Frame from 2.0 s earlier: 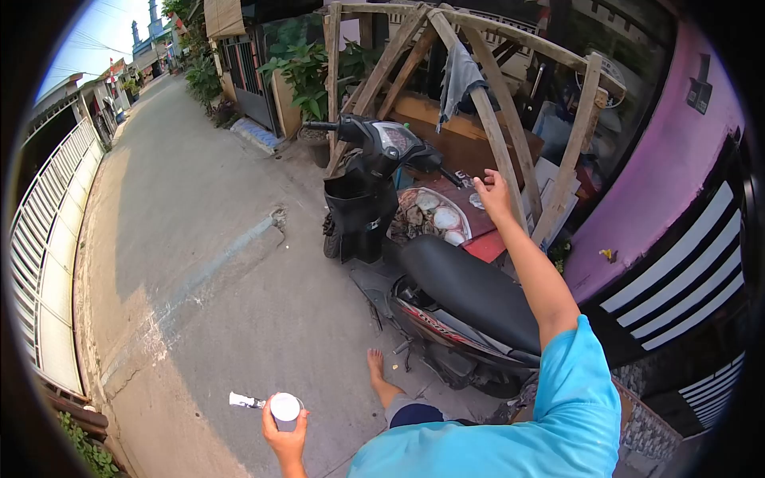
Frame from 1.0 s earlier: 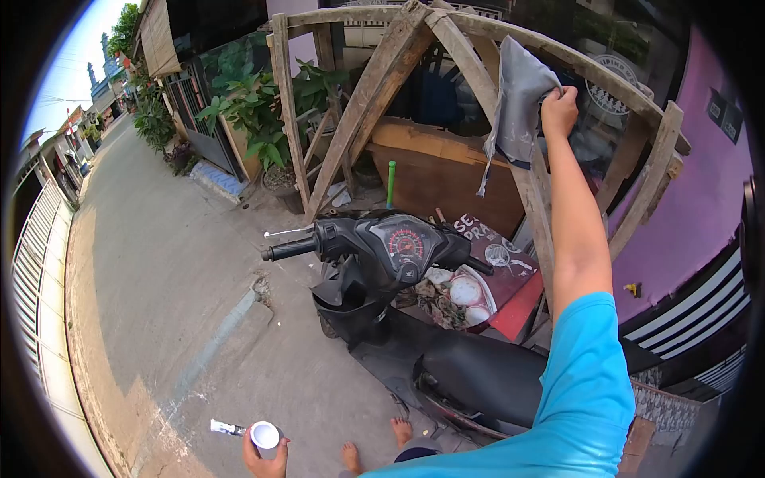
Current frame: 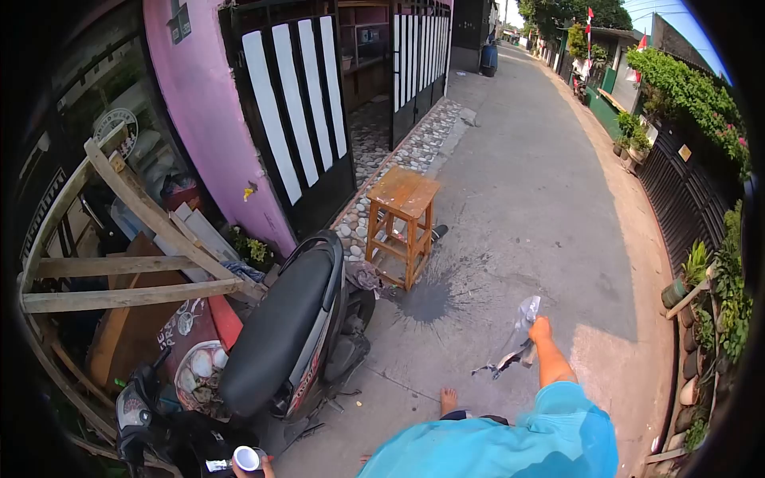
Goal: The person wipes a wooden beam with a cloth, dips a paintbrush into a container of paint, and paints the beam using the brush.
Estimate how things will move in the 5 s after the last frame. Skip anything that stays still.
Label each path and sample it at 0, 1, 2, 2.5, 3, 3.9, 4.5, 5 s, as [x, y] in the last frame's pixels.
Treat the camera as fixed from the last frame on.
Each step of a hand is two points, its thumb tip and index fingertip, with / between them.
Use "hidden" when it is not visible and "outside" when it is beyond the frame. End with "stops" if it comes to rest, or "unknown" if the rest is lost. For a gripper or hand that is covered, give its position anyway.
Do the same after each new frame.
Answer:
grey cloth rag: [521, 329] [584, 278] [519, 150] [428, 96] [371, 7] hidden hidden hidden
small can of white paint: [247, 460] [430, 191] [439, 134] [412, 131] [402, 128] hidden hidden [365, 79]
paintbrush with orange-tipped handle: [227, 465] [411, 184] [428, 132] [403, 132] [398, 128] hidden hidden [374, 71]
left hand: [266, 456]/[236, 455] [442, 194]/[425, 186] [446, 134]/[433, 133] [419, 131]/[407, 131] [405, 127]/[396, 129] unknown
right hand: [535, 328]/[537, 321] [583, 288]/[591, 283] [526, 158]/[527, 157] [431, 104]/[432, 107] [374, 11]/[375, 9] unknown

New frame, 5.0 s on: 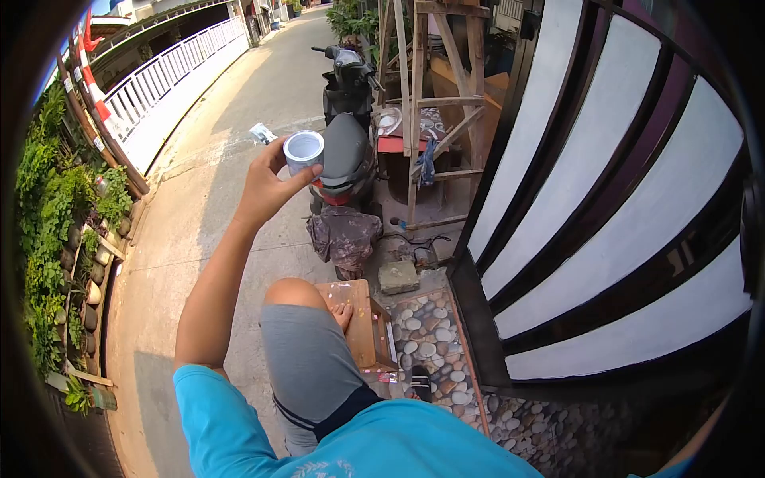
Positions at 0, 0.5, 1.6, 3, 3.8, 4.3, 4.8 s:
small can of white paint: [304, 153] [351, 108] [389, 63] outside hidden hidden outside
paintbrush with orange-tipped handle: [269, 139] [334, 91] [384, 49] outside hidden hidden hidden
left hand: [317, 170]/[303, 139] [356, 120]/[353, 99] [390, 73]/[395, 59] outside unknown

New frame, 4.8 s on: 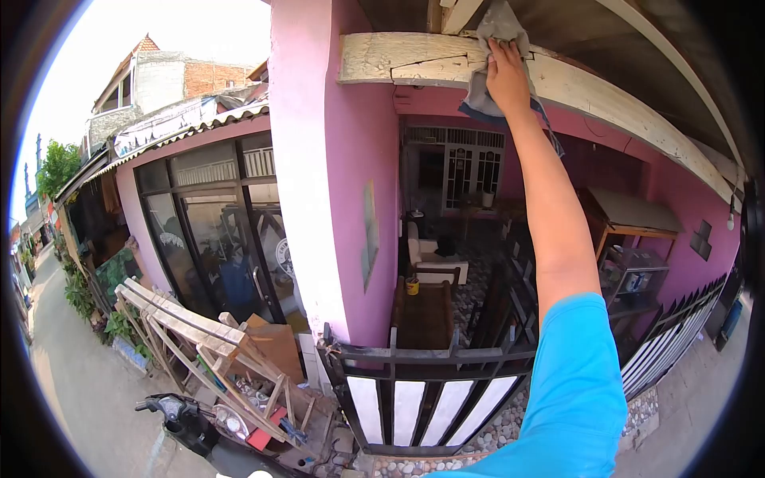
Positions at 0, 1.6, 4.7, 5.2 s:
grey cloth rag: [497, 66] hidden [603, 98] [585, 213]
small can of white paint: [259, 474] hidden [277, 441] [278, 462]

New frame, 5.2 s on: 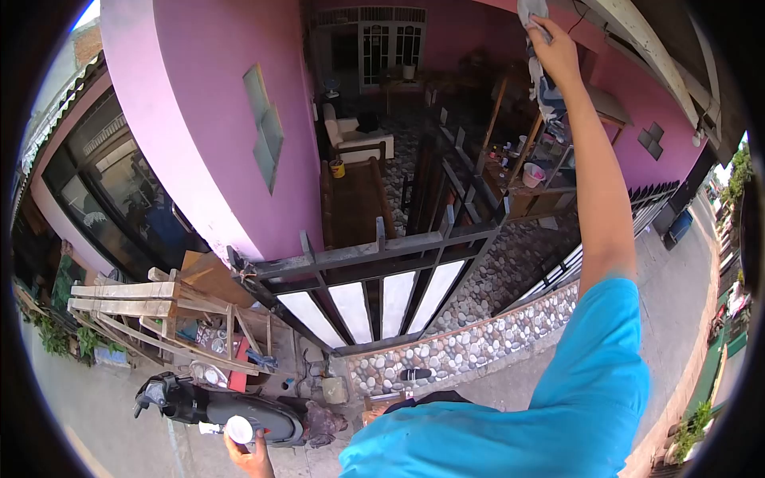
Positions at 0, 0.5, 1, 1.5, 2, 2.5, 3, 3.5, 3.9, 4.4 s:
grey cloth rag: [541, 66] [470, 246] [468, 248] [465, 254] stops
small can of white paint: [239, 431] [240, 432] [244, 429] [244, 397] [261, 407] [261, 407] [262, 409] [262, 405] stops
paintbrush with orange-tipped handle: [218, 429] [218, 430] [217, 425] [211, 395] [226, 404] [234, 400] [270, 340] [254, 375] [248, 397] [250, 387]
left hand: [258, 433]/[230, 422] [260, 433]/[230, 421] [265, 430]/[236, 420] [266, 403]/[233, 384] [281, 414]/[247, 393] stops
right hand: [530, 26]/[534, 17] [458, 222]/[463, 214] [466, 216]/[472, 205] [310, 365]/[300, 351] [280, 392]/[271, 393] [278, 397]/[271, 400] [295, 345]/[291, 344] [260, 350]/[261, 350] [242, 388]/[249, 381] [244, 376]/[252, 372]

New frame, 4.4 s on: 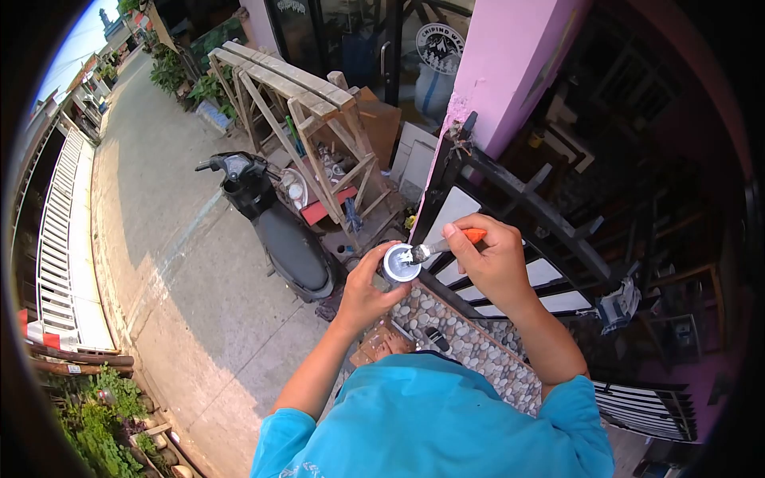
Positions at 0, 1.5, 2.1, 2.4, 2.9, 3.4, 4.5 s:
small can of white paint: [400, 264] [398, 253] [407, 246] [382, 262] [344, 298] [332, 297] [337, 291]
paintbrush with orange-tipped handle: [438, 246] [457, 263] [481, 231] [650, 115] hidden hidden hidden
left hand: [411, 284]/[398, 244] [412, 275]/[395, 231] [423, 265]/[405, 226] [401, 281]/[380, 244] [359, 312]/[344, 281] [349, 307]/[328, 283] [355, 304]/[334, 278]
right hand: [450, 231]/[452, 234] [476, 277]/[477, 263] [519, 241]/[506, 243] [685, 160]/[671, 147] unknown

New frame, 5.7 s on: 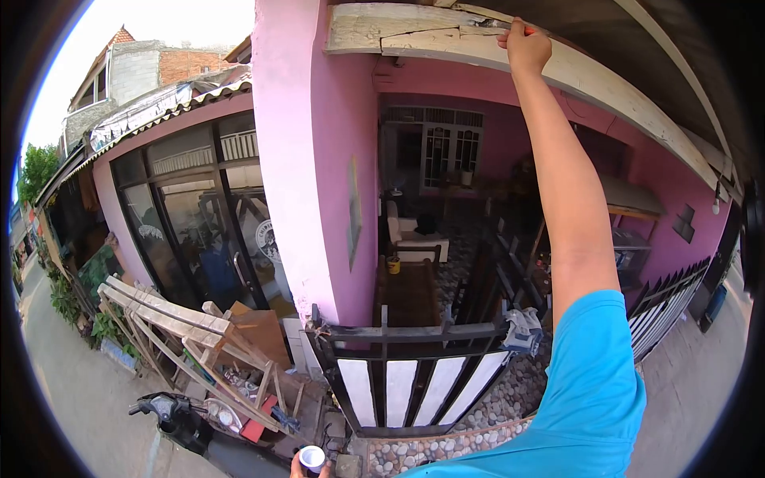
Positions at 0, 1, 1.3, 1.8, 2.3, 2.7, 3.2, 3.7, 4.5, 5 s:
small can of white paint: [312, 460] [312, 462] [311, 461] [304, 476] [301, 471] [300, 475] outside [304, 474] [300, 466] [294, 436]
paintbrush with orange-tipped handle: [498, 24] [472, 19] [510, 23] [360, 8] [358, 11] [358, 15] [357, 23] [359, 28] [362, 38] [293, 393]
left hand: [328, 465]/[306, 451] [329, 468]/[306, 455] [325, 467]/[302, 454] [320, 477]/[298, 467] [318, 473]/[294, 463] [316, 477]/[289, 466] outside/[289, 470] [318, 477]/[294, 466] [318, 468]/[288, 457] [312, 441]/[280, 424]
right hand: [516, 19]/[508, 28] [485, 13]/[483, 26] [511, 16]/[519, 23] outside outside/[375, 2] [373, 0]/[375, 8] [370, 9]/[373, 17] [360, 27]/[369, 26] [404, 14]/[398, 29] [290, 375]/[294, 379]

